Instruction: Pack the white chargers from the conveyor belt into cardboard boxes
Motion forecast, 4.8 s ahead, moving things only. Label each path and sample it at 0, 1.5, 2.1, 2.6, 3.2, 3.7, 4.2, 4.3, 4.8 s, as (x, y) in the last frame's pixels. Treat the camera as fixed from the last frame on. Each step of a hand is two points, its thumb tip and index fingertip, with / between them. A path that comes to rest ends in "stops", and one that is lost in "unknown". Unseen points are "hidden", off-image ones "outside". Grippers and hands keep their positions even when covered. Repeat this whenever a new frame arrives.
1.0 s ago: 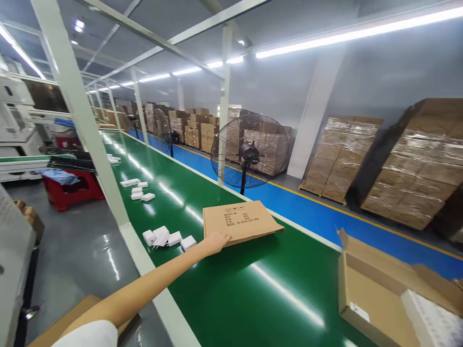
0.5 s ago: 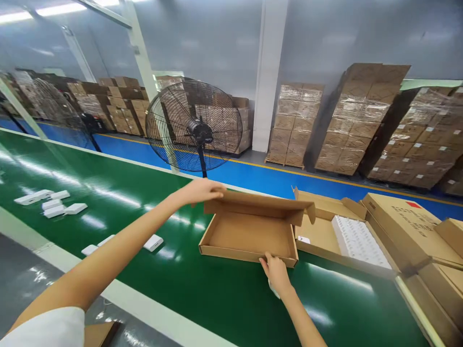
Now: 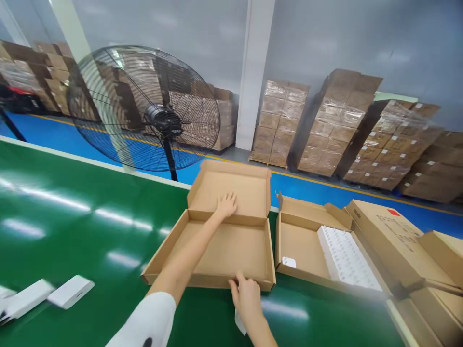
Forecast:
shallow cardboard box with lid: (217, 241) (231, 224) stops
white charger: hidden (73, 315) (257, 341) outside outside outside outside outside outside
white charger: hidden (96, 295) (251, 319) (268, 333) (268, 333) (268, 333) (302, 337) (306, 329) outside
white charger: (71, 291) (71, 291) outside outside stops
white wiping cloth: (240, 321) outside outside outside outside outside hidden hidden hidden
left hand: (237, 203)/(239, 193) (88, 289)/(103, 286) outside/(263, 322) outside outside outside outside outside outside
right hand: (234, 279)/(235, 282) outside outside outside outside outside (297, 338)/(298, 316) (306, 324)/(313, 315) outside

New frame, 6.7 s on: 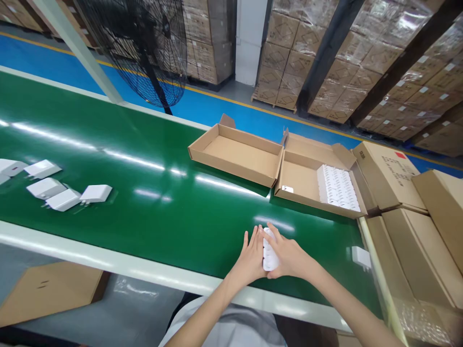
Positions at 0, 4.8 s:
left hand: (272, 276)/(269, 230) (179, 231)/(171, 219)
right hand: (271, 279)/(259, 231) (375, 278)/(361, 256)

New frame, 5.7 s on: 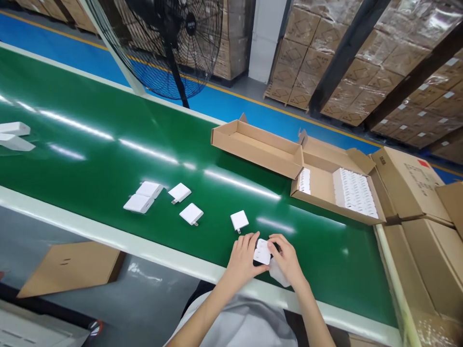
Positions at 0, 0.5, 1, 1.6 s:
white charger: (264, 246) (249, 256) (267, 252) (260, 255)
white charger: (261, 256) (248, 268) (266, 262) (260, 266)
white charger: (239, 221) (248, 219) (264, 235) (257, 235)
white charger: (191, 214) (191, 214) (211, 220) (259, 231)
white wiping cloth: (279, 273) (271, 237) (273, 240) (276, 243)
left hand: (266, 265)/(262, 235) (249, 265)/(251, 247) (265, 266)/(267, 233) (262, 273)/(251, 228)
right hand: (271, 241)/(268, 244) (246, 231)/(242, 218) (228, 225)/(210, 217) (265, 224)/(259, 223)

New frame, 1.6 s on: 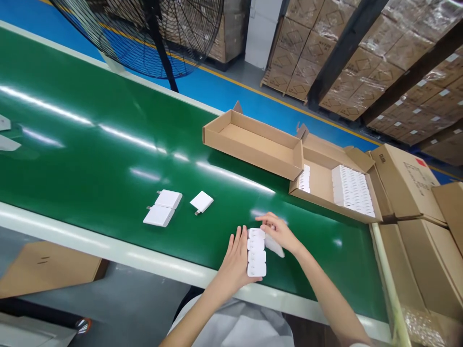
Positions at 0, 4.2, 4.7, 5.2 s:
white charger: (257, 257) (331, 191) (315, 192) (315, 191)
white charger: (257, 270) (327, 198) (315, 198) (316, 196)
white charger: (256, 246) (338, 184) (315, 186) (315, 185)
white charger: (256, 234) (340, 176) (314, 179) (315, 179)
white wiping cloth: (274, 246) (215, 274) (226, 268) (237, 263)
left hand: (258, 275)/(248, 230) (212, 275)/(223, 267) unknown
right hand: (262, 226)/(256, 224) (329, 203)/(342, 176) (320, 175)/(314, 173) unknown

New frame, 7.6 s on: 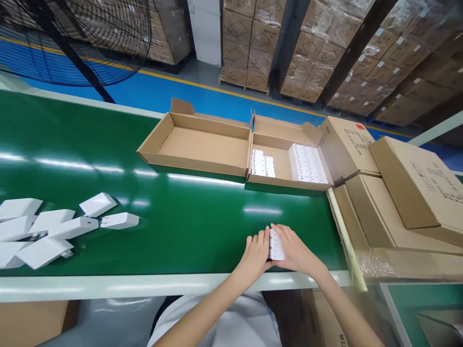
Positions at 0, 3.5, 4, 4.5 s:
white charger: (275, 234) (263, 127) (257, 138) (257, 140)
white charger: (276, 245) (261, 132) (258, 141) (258, 143)
white charger: (276, 255) (259, 136) (257, 145) (258, 148)
right hand: (274, 261)/(269, 227) (259, 141)/(266, 121) (261, 133)/(263, 135) (237, 156)/(237, 150)

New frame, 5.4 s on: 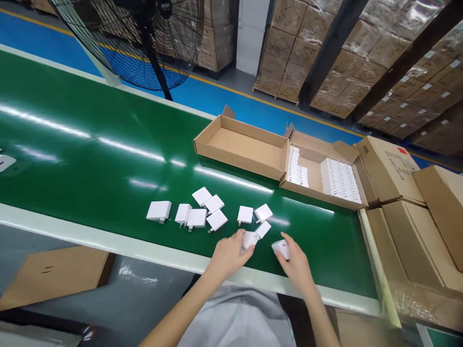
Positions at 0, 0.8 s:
white charger: (281, 249) (290, 241)
white charger: (248, 240) (276, 265)
white charger: (263, 229) (288, 259)
left hand: (251, 244)/(247, 232) (277, 269)/(283, 248)
right hand: (279, 250)/(279, 233) (294, 248)/(295, 241)

